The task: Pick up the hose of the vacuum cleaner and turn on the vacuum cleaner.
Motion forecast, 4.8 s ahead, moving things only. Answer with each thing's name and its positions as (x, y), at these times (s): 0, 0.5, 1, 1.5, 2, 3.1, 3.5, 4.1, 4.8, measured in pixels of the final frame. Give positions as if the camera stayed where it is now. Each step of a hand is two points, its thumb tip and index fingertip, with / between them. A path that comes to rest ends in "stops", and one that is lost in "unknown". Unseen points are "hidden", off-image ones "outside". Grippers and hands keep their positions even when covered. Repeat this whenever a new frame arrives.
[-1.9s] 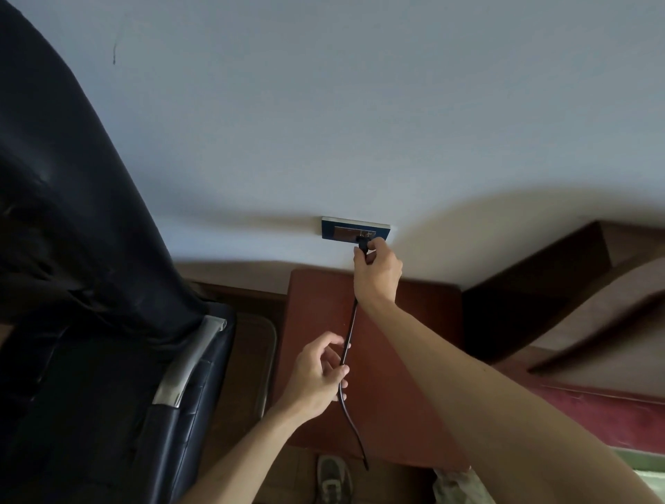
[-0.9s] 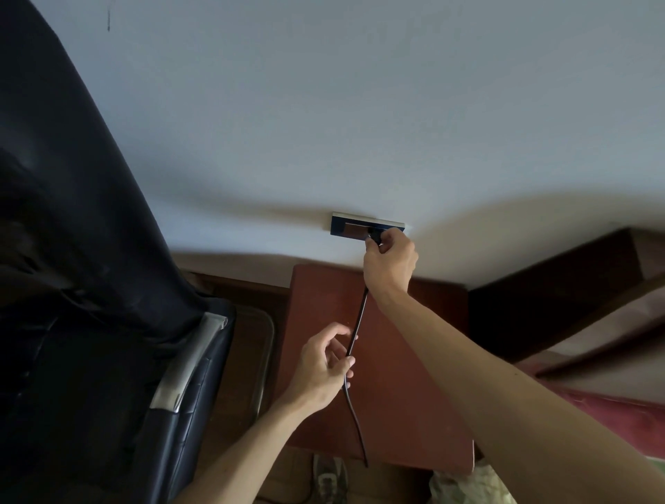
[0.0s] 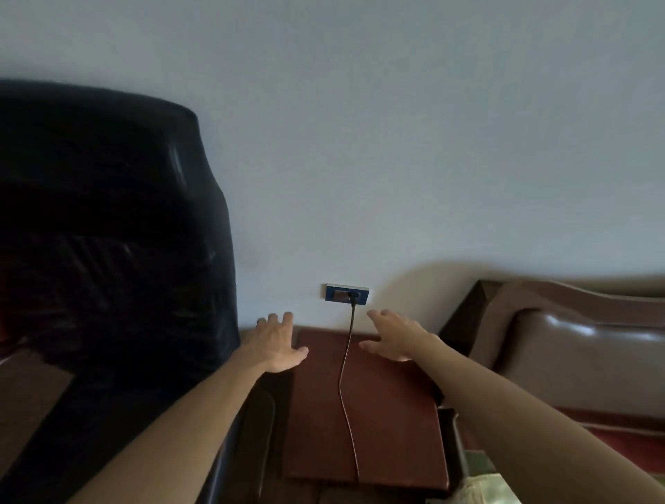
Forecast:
left hand: (308, 345)/(290, 314) (232, 411)/(207, 345) outside unknown
right hand: (361, 343)/(372, 317) (337, 388)/(352, 332) (289, 502)/(294, 381) outside unknown

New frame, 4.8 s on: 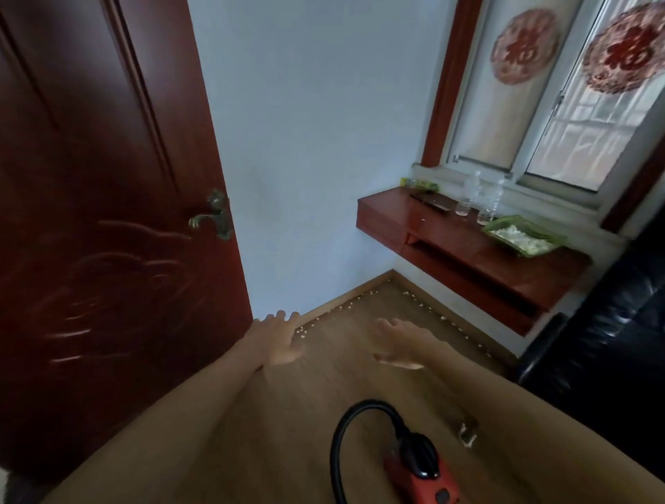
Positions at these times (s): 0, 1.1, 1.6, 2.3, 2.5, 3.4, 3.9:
black vacuum hose: (338, 442) (338, 442) (338, 442) (338, 442) (338, 442) (338, 442) outside
left hand: (304, 343)/(298, 317) (457, 352)/(458, 326) (475, 384)/(484, 364) (430, 493)/(435, 477) outside/(417, 497) outside outside
right hand: (372, 356)/(376, 316) (535, 404)/(554, 384) (546, 483)/(572, 475) outside outside outside outside

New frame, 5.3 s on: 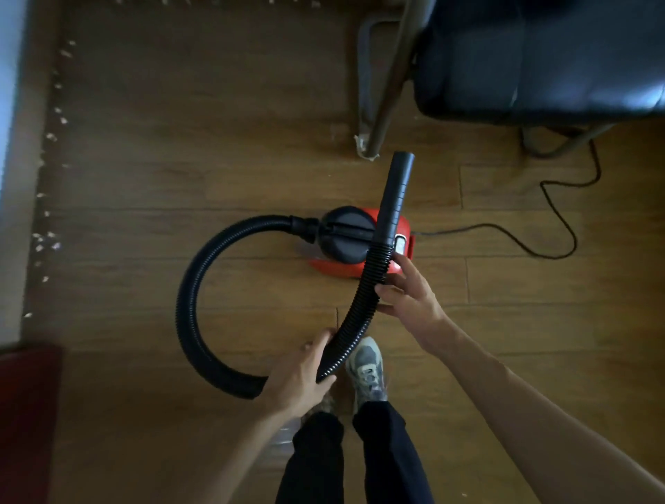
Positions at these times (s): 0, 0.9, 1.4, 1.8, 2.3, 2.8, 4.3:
black vacuum hose: (359, 317) (186, 332) (103, 368) (66, 374) (47, 364) (72, 322) (240, 248)
red vacuum cleaner body: (359, 239) (342, 245) (323, 270) (330, 266) (338, 250) (356, 247) (356, 247)
left hand: (340, 368)/(334, 322) (227, 372)/(169, 336) (145, 415)/(79, 375) (112, 432)/(46, 386) (98, 386)/(31, 361) (113, 332)/(63, 311) (265, 264)/(240, 222)
right hand: (378, 290)/(382, 252) (136, 303)/(105, 249) (63, 357)/(39, 314) (46, 369)/(16, 329) (25, 363)/outside (55, 320)/(28, 308) (355, 249)/(379, 251)

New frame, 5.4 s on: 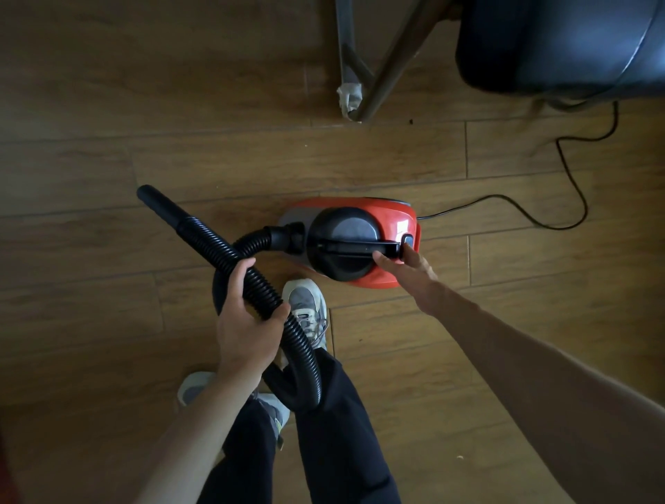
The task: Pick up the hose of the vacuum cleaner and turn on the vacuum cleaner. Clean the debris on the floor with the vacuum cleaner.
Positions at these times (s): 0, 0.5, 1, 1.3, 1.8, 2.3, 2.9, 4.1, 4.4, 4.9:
black vacuum hose: (255, 286) (255, 279) (208, 289) (149, 296) (63, 368) outside outside outside outside outside
left hand: (291, 304)/(257, 255) (286, 301)/(259, 252) (251, 318)/(216, 264) (203, 328)/(156, 276) (100, 402)/(56, 357) (19, 491)/outside outside outside outside outside
right hand: (373, 254)/(379, 246) (380, 254)/(383, 242) (332, 231)/(364, 187) (155, 247)/(144, 213) (57, 352)/(24, 322) outside outside outside outside outside

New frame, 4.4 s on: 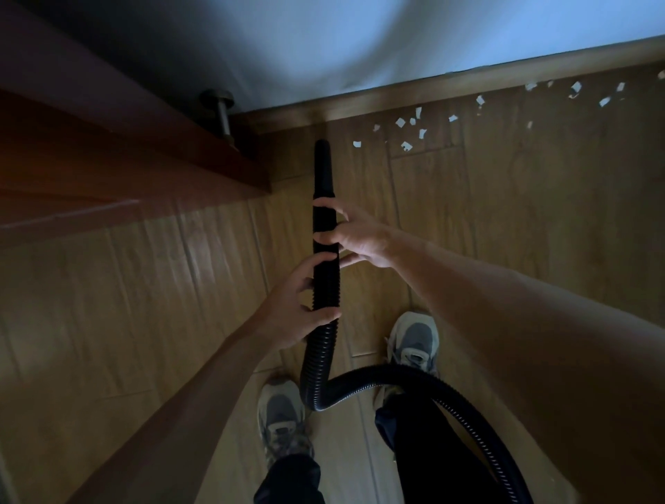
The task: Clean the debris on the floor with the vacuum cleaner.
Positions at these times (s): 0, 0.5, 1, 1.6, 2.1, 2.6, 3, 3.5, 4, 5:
black vacuum hose: (326, 275) (356, 264) (376, 265) (396, 270) (393, 279) (385, 272) (388, 279) (407, 263) (412, 252) (413, 236)
left hand: (341, 310)/(337, 255) (369, 296)/(372, 243) (389, 296)/(395, 243) (404, 302)/(417, 252) (399, 313)/(416, 262) (402, 310)/(408, 258) (400, 316)/(407, 264) (421, 288)/(432, 239) (430, 278)/(440, 225) (427, 263)/(442, 211)
right hand: (320, 241)/(315, 206) (353, 226)/(352, 193) (376, 225)/(376, 193) (399, 235)/(398, 206) (396, 243)/(399, 211) (382, 234)/(378, 202) (386, 241)/(377, 212) (411, 225)/(407, 196) (409, 210)/(402, 181) (414, 194)/(408, 164)

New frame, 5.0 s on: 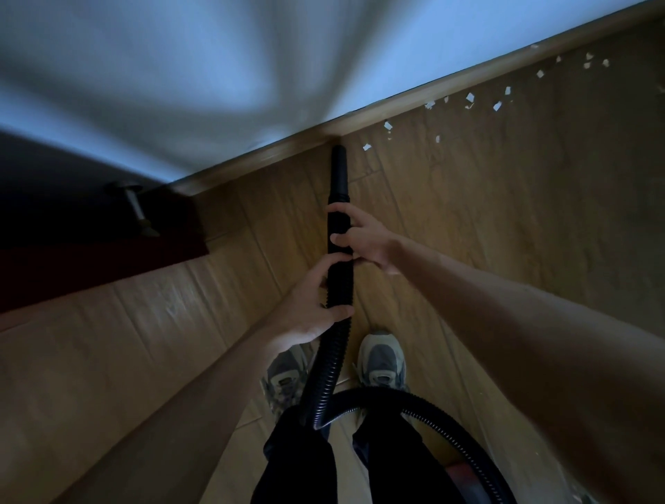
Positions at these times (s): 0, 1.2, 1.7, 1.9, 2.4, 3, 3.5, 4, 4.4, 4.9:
black vacuum hose: (340, 281) (359, 269) (357, 265) (363, 261) (374, 257) (406, 260) (408, 246) (420, 232) (435, 229) (458, 223)
left hand: (355, 306)/(357, 257) (380, 309)/(378, 241) (374, 298)/(371, 234) (382, 292)/(376, 233) (395, 295)/(385, 231) (425, 289)/(425, 235) (429, 276)/(425, 221) (448, 259)/(435, 206) (461, 255)/(454, 203) (487, 242)/(477, 197)
right hand: (335, 238)/(325, 209) (354, 228)/(358, 196) (359, 225)/(359, 189) (363, 224)/(360, 188) (370, 222)/(366, 188) (405, 228)/(406, 196) (405, 212)/(406, 179) (413, 199)/(412, 166) (430, 195)/(430, 163) (452, 191)/(452, 158)

